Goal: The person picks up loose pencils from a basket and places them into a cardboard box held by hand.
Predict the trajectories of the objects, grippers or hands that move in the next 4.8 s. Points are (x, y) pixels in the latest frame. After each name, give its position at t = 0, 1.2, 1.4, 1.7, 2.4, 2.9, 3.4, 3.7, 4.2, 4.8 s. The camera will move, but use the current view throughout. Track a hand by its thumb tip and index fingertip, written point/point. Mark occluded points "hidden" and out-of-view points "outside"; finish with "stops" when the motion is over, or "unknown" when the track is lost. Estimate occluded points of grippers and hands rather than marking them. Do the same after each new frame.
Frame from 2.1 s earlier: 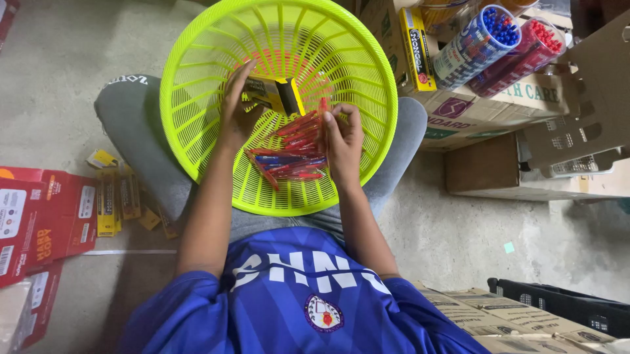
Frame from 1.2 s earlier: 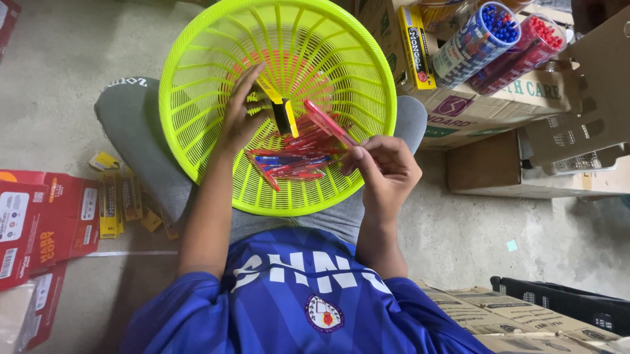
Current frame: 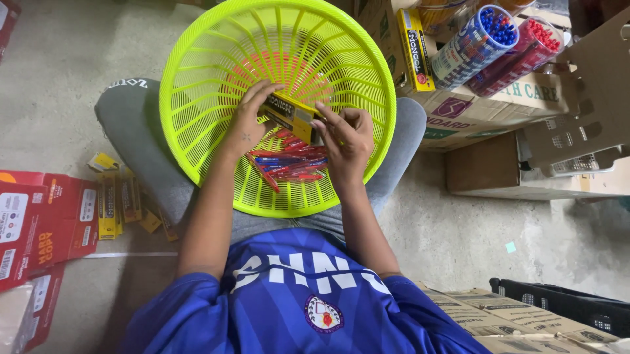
yellow Mongol pencil box: (290, 115) (280, 114) (288, 125) (300, 117) (289, 112) (281, 113) (281, 113) (282, 120) (289, 129) (292, 123)
left hand: (279, 125)/(283, 85) (270, 125)/(273, 88) (277, 116)/(282, 84) (286, 116)/(291, 86) (265, 123)/(277, 70) (290, 144)/(263, 109) (305, 121)/(265, 88) (305, 142)/(293, 97) (284, 120)/(299, 101) (257, 161)/(255, 161)
right hand: (315, 124)/(323, 105) (310, 139)/(315, 106) (286, 138)/(303, 95) (312, 136)/(306, 97) (296, 129)/(297, 106) (286, 132)/(298, 101) (296, 126)/(297, 107) (293, 138)/(298, 102) (280, 148)/(291, 109) (282, 143)/(300, 99)

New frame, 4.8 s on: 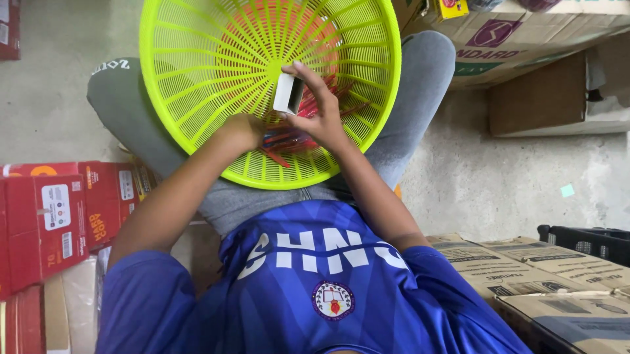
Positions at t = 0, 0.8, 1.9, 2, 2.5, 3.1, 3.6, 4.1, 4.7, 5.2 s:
yellow Mongol pencil box: (288, 94) (287, 94) (294, 91) (294, 91) (292, 90) (292, 97) (288, 95) (284, 86) (289, 82) (314, 41)
red pen: hidden (288, 79) hidden hidden hidden hidden hidden hidden hidden (328, 89)
left hand: (259, 135)/(257, 136) (306, 88)/(303, 85) (305, 98)/(306, 84) (301, 96)/(300, 84) (301, 100)/(308, 84) (305, 91)/(297, 81) (302, 91)/(296, 83) (296, 103)/(296, 86) (298, 100)/(296, 90) (311, 132)/(308, 131)
right hand: (279, 117)/(296, 67) (284, 116)/(295, 75) (285, 113)/(294, 72) (284, 114)/(294, 73) (286, 112)/(295, 74) (282, 119)/(295, 77) (283, 115)/(294, 76) (281, 113)/(290, 77) (282, 107)/(293, 69) (292, 85)/(329, 23)

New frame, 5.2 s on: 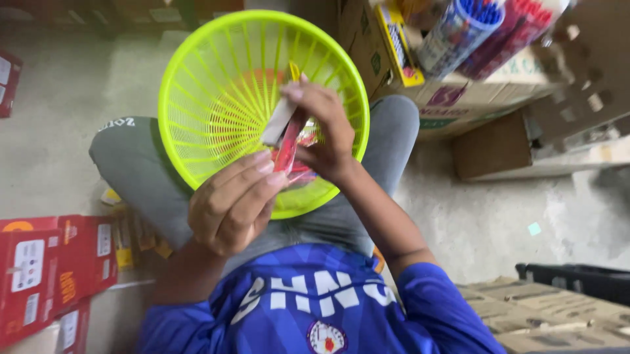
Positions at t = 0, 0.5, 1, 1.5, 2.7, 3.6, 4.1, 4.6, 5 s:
yellow Mongol pencil box: (286, 113) (282, 107) (285, 107) (292, 103) (315, 114) (321, 126) (312, 131) stops
red pen: hidden hidden hidden hidden hidden hidden (225, 186) (301, 172) (305, 164)
left hand: (282, 174)/(275, 172) (297, 152)/(307, 133) (305, 142)/(303, 125) (306, 141)/(311, 110) (276, 155)/(274, 143) (274, 192)/(273, 182) (270, 171)/(267, 162) (313, 165)/(311, 152) (315, 159)/(307, 138)
right hand: (274, 145)/(293, 101) (310, 135)/(335, 112) (301, 127)/(329, 109) (295, 130)/(334, 101) (296, 124)/(332, 103) (298, 139)/(338, 117) (294, 145)/(331, 125) (293, 161)/(330, 132) (293, 152)/(326, 129)

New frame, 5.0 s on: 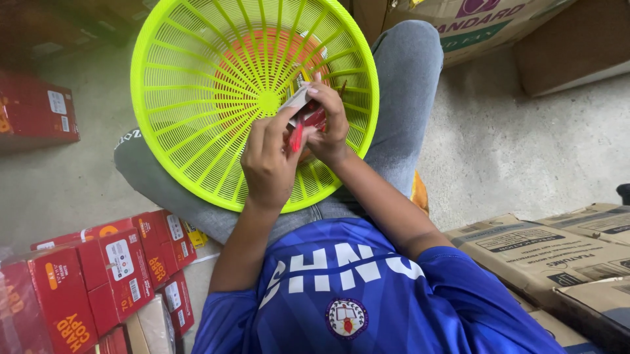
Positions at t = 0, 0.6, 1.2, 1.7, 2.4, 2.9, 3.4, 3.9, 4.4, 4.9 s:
yellow Mongol pencil box: (298, 97) (298, 98) (288, 93) (282, 102) (265, 112) (294, 83) (315, 90) (309, 95) stops
red pen: (296, 136) (302, 120) hidden hidden hidden hidden hidden hidden hidden hidden
red pen: hidden hidden hidden hidden hidden hidden hidden hidden (241, 143) (217, 116)
left hand: (306, 127)/(291, 107) (303, 129)/(291, 118) (265, 143)/(249, 136) (229, 159)/(233, 143) (198, 145)/(210, 117) (269, 102)/(269, 65) (271, 144)/(268, 131) (275, 146)/(274, 143) (237, 130)/(247, 121) (225, 130)/(211, 113)
right hand: (284, 123)/(312, 90) (287, 118)/(310, 92) (268, 141)/(258, 131) (244, 172)/(208, 154) (306, 76)/(313, 38) (321, 63)/(301, 52) (330, 63)/(309, 50) (327, 64)/(306, 50) (332, 65)/(311, 52) (333, 67)/(312, 52)

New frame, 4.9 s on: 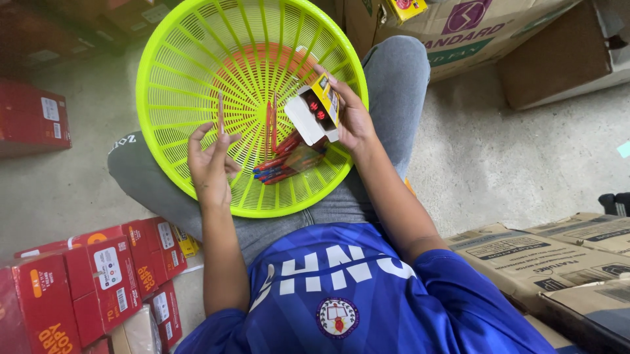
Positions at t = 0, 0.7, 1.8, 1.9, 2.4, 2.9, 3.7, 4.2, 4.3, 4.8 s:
yellow Mongol pencil box: (315, 109) (312, 113) (306, 116) (306, 115) (299, 108) (296, 106) (301, 110) stops
red pen: (220, 126) (192, 168) (296, 144) (295, 143) (268, 131) (266, 139) hidden hidden hidden hidden
left hand: (228, 140)/(215, 124) (183, 195)/(131, 165) (306, 148)/(299, 126) (298, 150)/(293, 120) (276, 132)/(253, 118) (262, 136)/(256, 130) (294, 152)/(273, 129) (284, 153)/(273, 136) (284, 154)/(273, 138) (268, 144)/(258, 132)
right hand: (334, 80)/(314, 65) (332, 85)/(314, 72) (329, 89)/(317, 76) (328, 89)/(317, 76) (329, 87)/(325, 71) (328, 86)/(329, 68) (327, 88)/(323, 73) (326, 89)/(324, 73) (326, 90)/(324, 73) (330, 86)/(326, 70)

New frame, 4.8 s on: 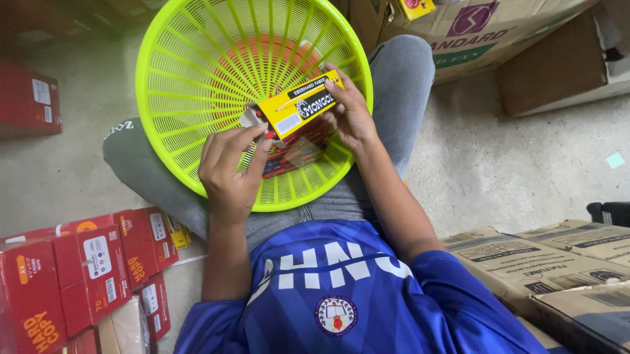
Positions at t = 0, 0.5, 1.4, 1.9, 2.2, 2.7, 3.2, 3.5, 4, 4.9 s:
yellow Mongol pencil box: (299, 104) (299, 107) (283, 124) (276, 114) (268, 117) (275, 126) (280, 133) (280, 136) (287, 128) (288, 123)
left hand: (267, 140)/(257, 127) (266, 144)/(260, 134) (281, 142)/(234, 102) (239, 140)/(216, 111) (213, 149)/(205, 119) (252, 140)/(217, 113) (262, 147)/(236, 127) (260, 146)/(249, 131) (256, 149)/(245, 130) (258, 152)/(254, 143)
right hand: (330, 81)/(326, 65) (329, 83)/(329, 64) (315, 106)/(309, 99) (314, 113)/(330, 81) (306, 120)/(321, 83) (286, 149)/(295, 88) (267, 158)/(255, 131) (274, 159)/(264, 126) (280, 157)/(265, 125) (282, 150)/(273, 120)

